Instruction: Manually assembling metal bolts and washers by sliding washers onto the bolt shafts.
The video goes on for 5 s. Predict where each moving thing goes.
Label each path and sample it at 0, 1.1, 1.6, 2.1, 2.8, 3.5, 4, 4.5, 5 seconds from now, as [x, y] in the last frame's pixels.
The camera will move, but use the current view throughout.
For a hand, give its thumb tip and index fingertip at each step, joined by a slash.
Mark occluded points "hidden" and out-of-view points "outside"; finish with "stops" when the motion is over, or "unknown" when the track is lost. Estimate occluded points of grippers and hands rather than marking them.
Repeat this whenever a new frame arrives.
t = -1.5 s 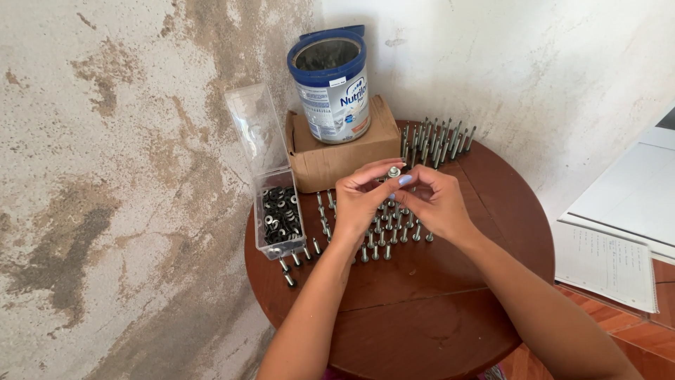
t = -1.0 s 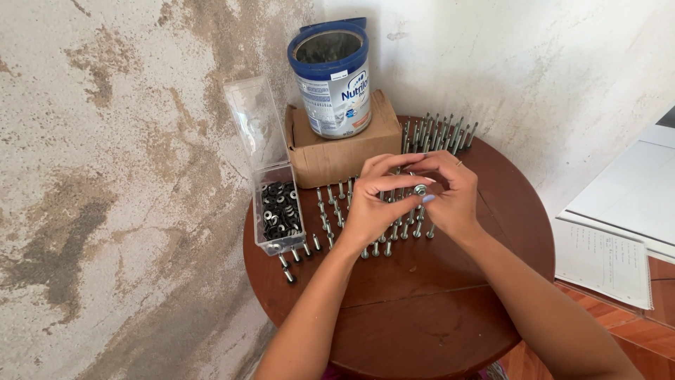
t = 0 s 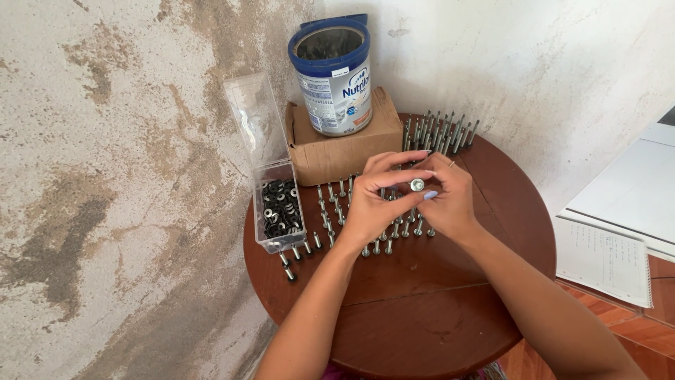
long metal bolt with washer: [418, 186] [396, 170] [399, 173] [394, 170] [401, 170] [397, 164] [413, 166] [398, 155] hidden
left hand: [431, 195]/[429, 172] [410, 172]/[404, 162] [411, 170]/[407, 161] [403, 166]/[399, 158] [412, 170]/[405, 160] [392, 160]/[392, 147] [404, 171]/[403, 157] [389, 161]/[390, 152] [384, 153]/[400, 156]
right hand: [401, 180]/[414, 183] [393, 194]/[388, 190] [393, 195]/[404, 183] [396, 182]/[389, 181] [397, 184]/[414, 175] [405, 171]/[406, 167] [414, 168]/[420, 167] [399, 151]/[401, 146] [333, 31]/[331, 24]

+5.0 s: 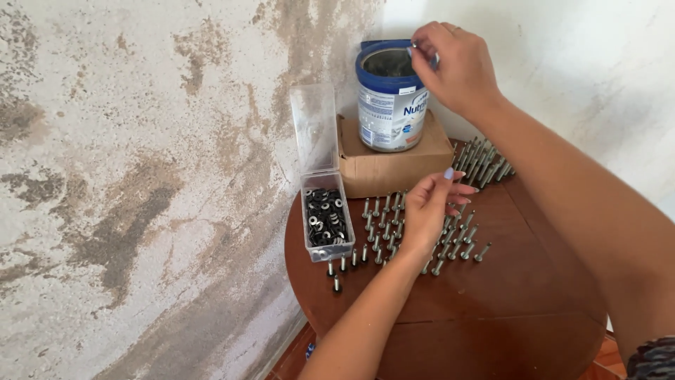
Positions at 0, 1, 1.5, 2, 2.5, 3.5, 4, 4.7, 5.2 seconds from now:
long metal bolt with washer: hidden hidden hidden hidden [447, 163] [448, 183] stops
left hand: [449, 172]/[462, 177] [440, 173]/[454, 176] [440, 173]/[454, 177] [447, 177]/[457, 179] [437, 169]/[440, 164] [458, 183]/[452, 171] [460, 185]/[451, 173] [460, 186]/[454, 175] [464, 190]/[457, 177]
right hand: [414, 50]/[414, 44] [493, 153]/[487, 151] [494, 167]/[486, 165] [505, 155]/[496, 154] [472, 172]/[473, 163] [447, 198]/[440, 193] [442, 200]/[445, 193] [446, 199]/[438, 196] [443, 203]/[443, 199]

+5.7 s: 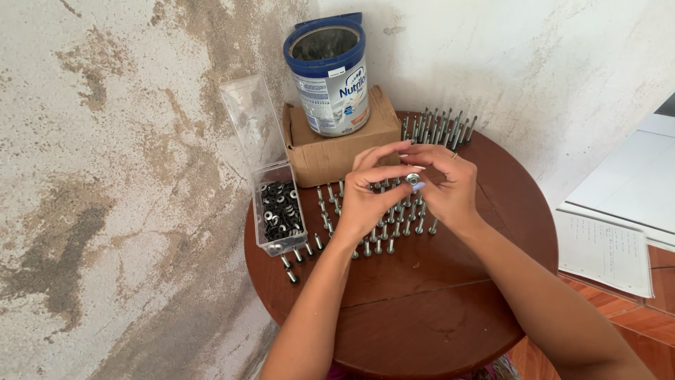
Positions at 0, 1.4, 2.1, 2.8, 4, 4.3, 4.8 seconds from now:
long metal bolt with washer: [412, 178] [388, 160] [392, 157] [386, 156] [403, 137] hidden hidden
left hand: [419, 186]/[417, 168] [398, 162]/[391, 152] [382, 152]/[388, 149] [376, 153]/[389, 149] [399, 160]/[403, 157] [412, 170]/[417, 168] [412, 168]/[418, 167]
right hand: [405, 164]/[406, 159] [388, 183]/[378, 174] [398, 167]/[402, 158] [399, 171]/[392, 167] [404, 141]/[407, 129] [367, 45]/[364, 39] [355, 32]/[349, 33]

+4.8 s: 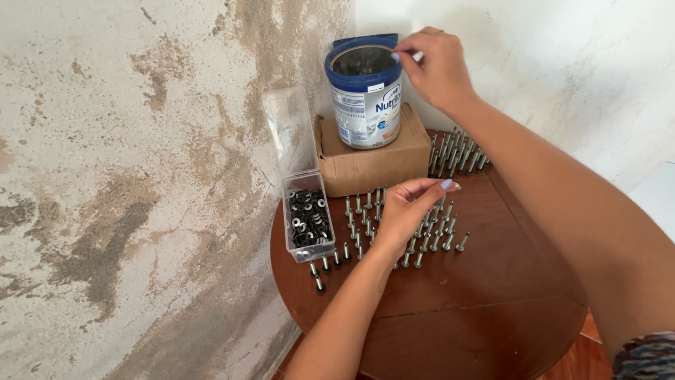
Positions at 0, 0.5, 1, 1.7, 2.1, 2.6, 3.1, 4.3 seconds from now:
long metal bolt with washer: hidden hidden [454, 166] [432, 151] [415, 171] [423, 176] [441, 191] [437, 185]
left hand: [448, 184]/[453, 184] [447, 182]/[449, 181] [444, 183]/[446, 182] [431, 168]/[430, 163] [426, 169]/[421, 161] [434, 179]/[428, 166] [447, 191]/[450, 180] [444, 186]/[445, 173]
right hand: [397, 51]/[391, 52] [463, 156]/[460, 148] [456, 164]/[454, 158] [435, 156]/[430, 148] [418, 184]/[417, 168] [420, 188]/[419, 184] [435, 182]/[435, 178] [428, 186]/[438, 187]

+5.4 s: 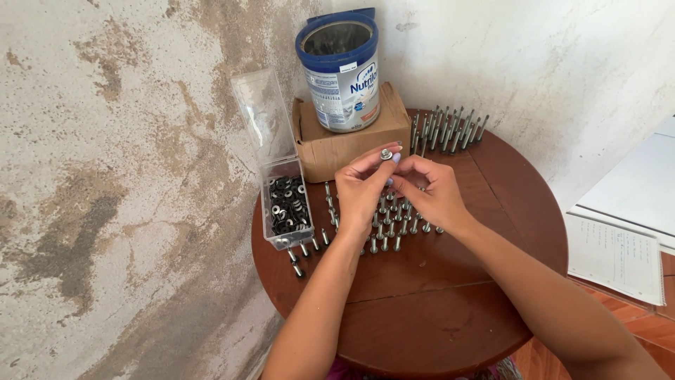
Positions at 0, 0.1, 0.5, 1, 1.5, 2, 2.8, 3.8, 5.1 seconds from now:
long metal bolt with washer: [388, 160] [388, 160] [391, 161] [390, 153] [377, 45] hidden hidden hidden hidden
long metal bolt with washer: hidden hidden hidden hidden hidden hidden hidden [415, 145] [396, 156]
left hand: [402, 157]/[398, 147] [402, 158]/[399, 146] [405, 160]/[402, 147] [388, 145]/[385, 140] [393, 150]/[395, 144] [390, 149]/[392, 143] [398, 151]/[396, 146] [405, 151]/[411, 150] [410, 158]/[400, 147]
right hand: [387, 179]/[389, 175] [386, 179]/[390, 175] [385, 181]/[393, 176] [404, 164]/[403, 156] [396, 43]/[384, 33] [364, 36]/[360, 30] [459, 132]/[457, 126] [416, 149]/[409, 141] [394, 172]/[392, 163]

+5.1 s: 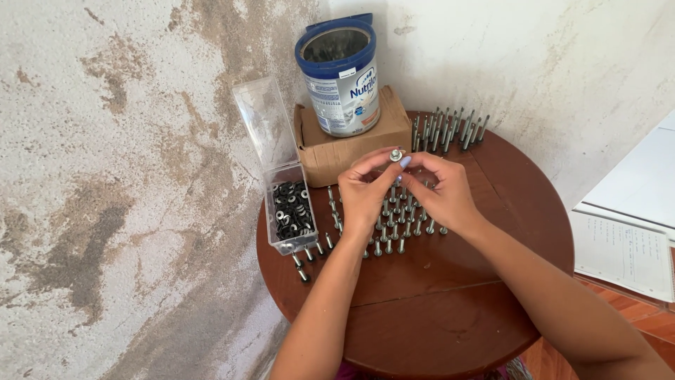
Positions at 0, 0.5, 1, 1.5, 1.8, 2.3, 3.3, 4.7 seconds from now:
long metal bolt with washer: [398, 159] [404, 161] [414, 167] [417, 169] [417, 168] [411, 167] [416, 169] [422, 172]
left hand: [411, 161]/[401, 150] [413, 165]/[406, 154] [423, 176]/[417, 158] [423, 174]/[422, 156] [425, 174]/[422, 158] [417, 171]/[415, 157] [422, 171]/[421, 157] [421, 172]/[427, 161]
right hand: [396, 175]/[394, 166] [400, 171]/[404, 163] [414, 163]/[412, 157] [414, 163]/[417, 164] [410, 162]/[423, 165] [404, 167]/[403, 161] [416, 161]/[414, 163] [420, 162]/[410, 160]

